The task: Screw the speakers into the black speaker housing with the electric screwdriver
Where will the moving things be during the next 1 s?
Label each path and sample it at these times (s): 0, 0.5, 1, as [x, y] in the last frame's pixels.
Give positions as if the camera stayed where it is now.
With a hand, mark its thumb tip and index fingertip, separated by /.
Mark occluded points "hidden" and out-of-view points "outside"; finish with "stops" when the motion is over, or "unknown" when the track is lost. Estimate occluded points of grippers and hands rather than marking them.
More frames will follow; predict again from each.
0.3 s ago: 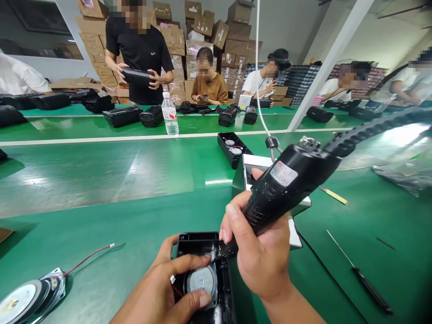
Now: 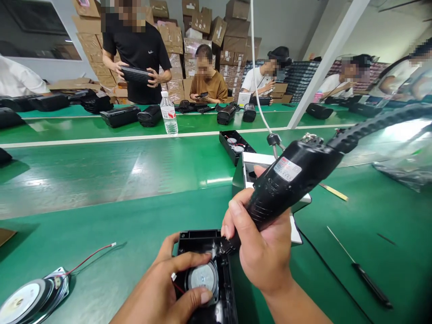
black electric screwdriver: [282, 187] [261, 192] [242, 196]
right hand: [232, 201]/[256, 169] [208, 220]/[225, 203] [201, 224]/[217, 211]

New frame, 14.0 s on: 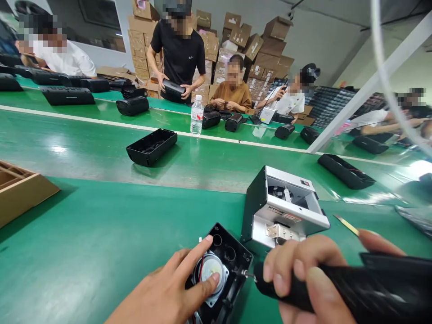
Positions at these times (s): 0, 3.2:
left hand: outside/[215, 280] [190, 319]/[221, 268]

